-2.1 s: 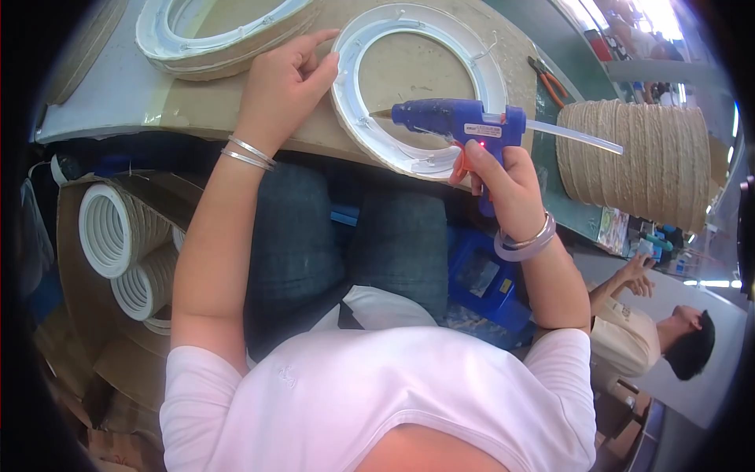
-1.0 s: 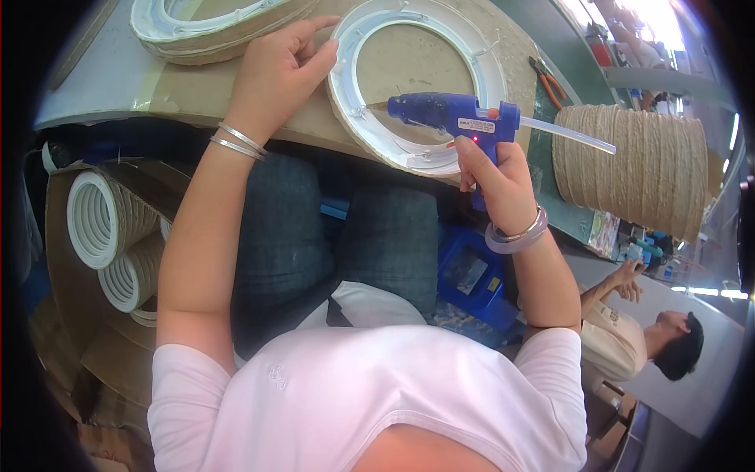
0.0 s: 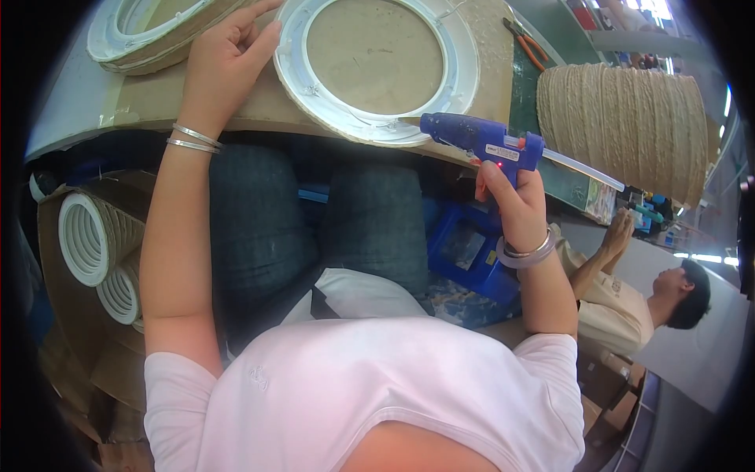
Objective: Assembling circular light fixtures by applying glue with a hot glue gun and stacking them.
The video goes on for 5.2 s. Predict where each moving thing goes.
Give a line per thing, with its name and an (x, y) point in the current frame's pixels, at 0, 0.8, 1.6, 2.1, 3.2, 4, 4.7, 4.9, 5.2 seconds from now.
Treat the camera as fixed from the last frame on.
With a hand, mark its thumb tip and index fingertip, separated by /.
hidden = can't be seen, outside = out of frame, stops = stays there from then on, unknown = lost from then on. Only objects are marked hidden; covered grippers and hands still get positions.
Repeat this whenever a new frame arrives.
blue hot glue gun: (487, 142) (489, 144) (532, 110) (529, 108) (518, 51) (513, 49) (513, 37) outside outside
right hand: (489, 164)/(478, 163) (491, 171)/(483, 162) (537, 126)/(521, 141) (530, 126)/(521, 145) (517, 63)/(501, 74) (507, 63)/(497, 79) (514, 54)/(496, 62) (479, 15)/(465, 29) (457, 6)/(451, 24)

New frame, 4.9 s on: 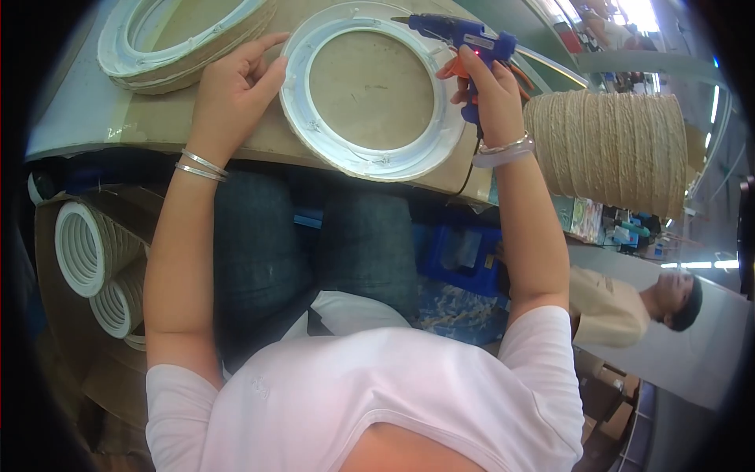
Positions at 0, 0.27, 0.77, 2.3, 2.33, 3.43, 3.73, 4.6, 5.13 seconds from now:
blue hot glue gun: (467, 37) (452, 31) (451, 31) (517, 132) (517, 134) (513, 135) (516, 143) (574, 257) (591, 229)
white ring light fixture: (373, 91) (372, 92) (372, 92) (369, 78) (371, 76) outside outside outside outside
left hand: (284, 63)/(286, 39) (284, 65)/(286, 41) (285, 63)/(287, 39) (281, 46)/(278, 46) (275, 45)/(274, 48) (96, 41)/(105, 56) (97, 39)/(101, 55) (575, 79)/(563, 59) (602, 67)/(590, 67)
right hand: (468, 52)/(454, 64) (448, 43)/(441, 60) (445, 44)/(445, 67) (513, 145)/(495, 138) (511, 144)/(492, 139) (509, 148)/(491, 142) (510, 149)/(491, 146) (564, 246)/(568, 237) (591, 215)/(592, 208)

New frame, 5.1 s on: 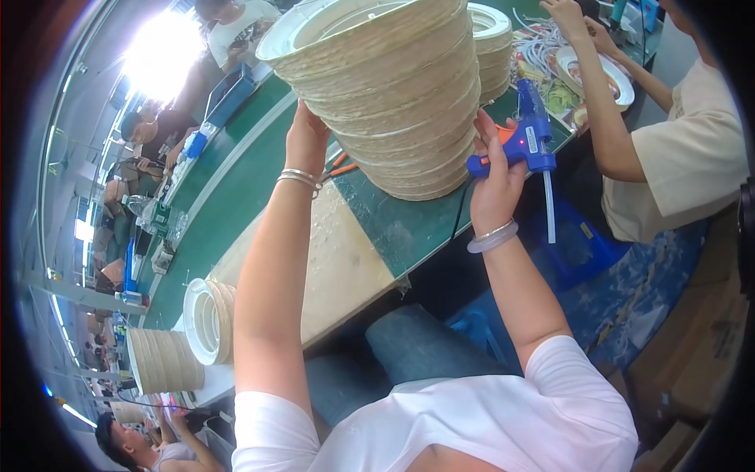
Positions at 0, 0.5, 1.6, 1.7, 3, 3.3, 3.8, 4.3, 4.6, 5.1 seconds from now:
blue hot glue gun: (530, 136) (519, 133) (393, 211) (383, 226) (371, 249) (307, 250) (264, 268) (262, 278) (257, 275) (249, 275)
tall stack of ring fixtures: (389, 94) (382, 99) (256, 238) (266, 252) (267, 276) stops
white ring light fixture: (356, 18) (350, 24) (220, 227) (236, 249) (237, 278) stops
left hand: (301, 98)/(321, 91) (321, 92)/(329, 83) (229, 281)/(234, 258) (251, 304)/(261, 284) (229, 317)/(235, 296) (247, 316)/(250, 303) (259, 316)/(256, 304) stops
right hand: (496, 138)/(500, 121) (480, 136)/(489, 116) (372, 246)/(375, 216) (366, 257)/(367, 234) (379, 275)/(371, 266) (316, 270)/(322, 260) (267, 285)/(288, 280) (264, 295)/(285, 291) (262, 296)/(278, 285) (251, 304)/(271, 278)

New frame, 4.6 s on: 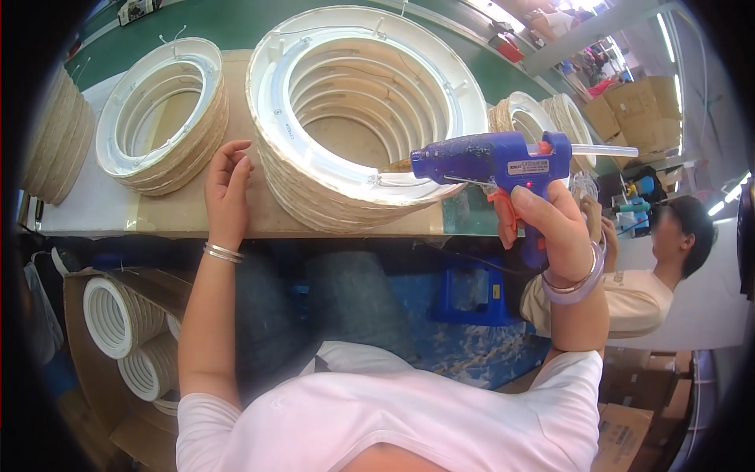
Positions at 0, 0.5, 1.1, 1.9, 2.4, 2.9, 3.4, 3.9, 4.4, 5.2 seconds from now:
blue hot glue gun: (501, 162) (509, 157) (405, 80) (406, 76) (424, 65) (416, 21) (396, 20) (404, 21) (407, 27) (477, 47)
left hand: (246, 160)/(249, 143) (246, 161)/(249, 144) (252, 164)/(253, 148) (250, 162)/(253, 148) (252, 163)/(254, 148) (253, 164)/(255, 150) (253, 163)/(256, 148) (254, 163)/(256, 149) (253, 163)/(256, 149) (271, 33)/(270, 28)
right hand: (518, 192)/(502, 189) (522, 194)/(500, 176) (426, 101)/(409, 124) (418, 100)/(430, 146) (435, 95)/(436, 135) (440, 41)/(412, 75) (407, 34)/(397, 75) (414, 35)/(408, 73) (419, 42)/(420, 81) (491, 68)/(461, 88)

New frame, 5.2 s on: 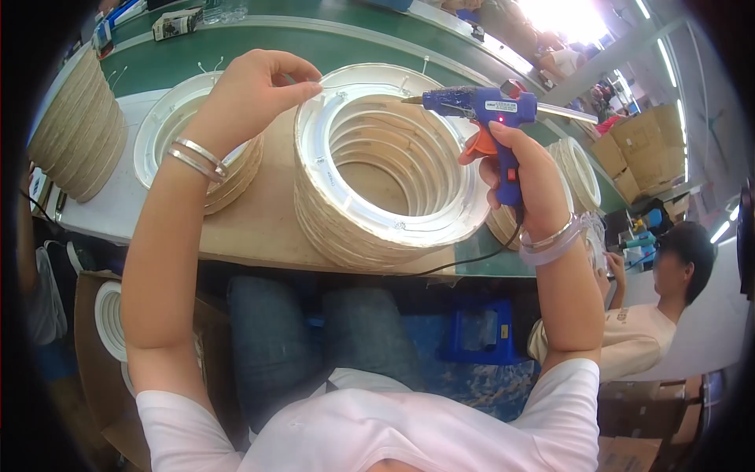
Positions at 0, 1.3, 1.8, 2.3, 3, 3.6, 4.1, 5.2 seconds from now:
blue hot glue gun: (490, 106) (484, 93) (484, 94) (495, 96) (531, 148) (527, 160) (517, 162) (550, 206)
left hand: (314, 83)/(312, 75) (260, 125)/(255, 101) (272, 188)/(265, 173) (275, 192)/(270, 177) stops
right hand: (501, 126)/(475, 143) (485, 103)/(477, 130) (485, 107)/(485, 139) (497, 112)/(490, 137) (534, 166)/(527, 181) (519, 182)/(519, 179) (511, 185)/(514, 176) (554, 223)/(541, 232)

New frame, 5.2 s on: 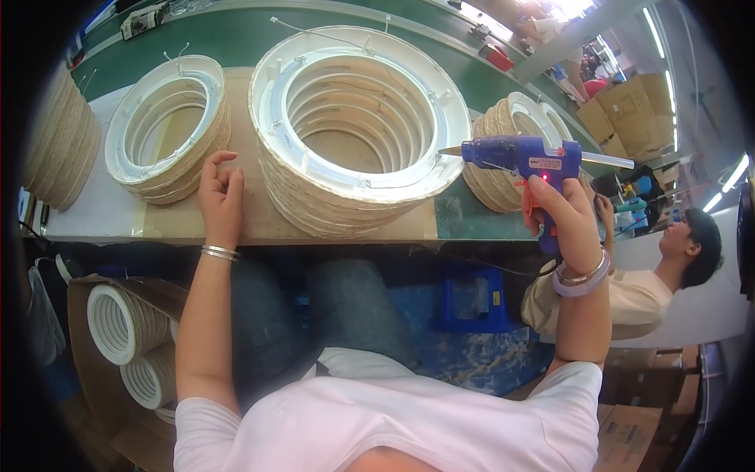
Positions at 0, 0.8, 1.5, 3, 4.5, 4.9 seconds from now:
blue hot glue gun: (531, 159) (536, 149) (536, 150) (514, 130) (370, 71) (375, 74)
white ring light fixture: (360, 114) (360, 114) (360, 114) (159, 104) stops
right hand: (537, 177)/(524, 189) (541, 169)/(542, 185) (541, 168)/(510, 172) (524, 143)/(487, 141) (375, 84)/(381, 113) (380, 86)/(385, 114)

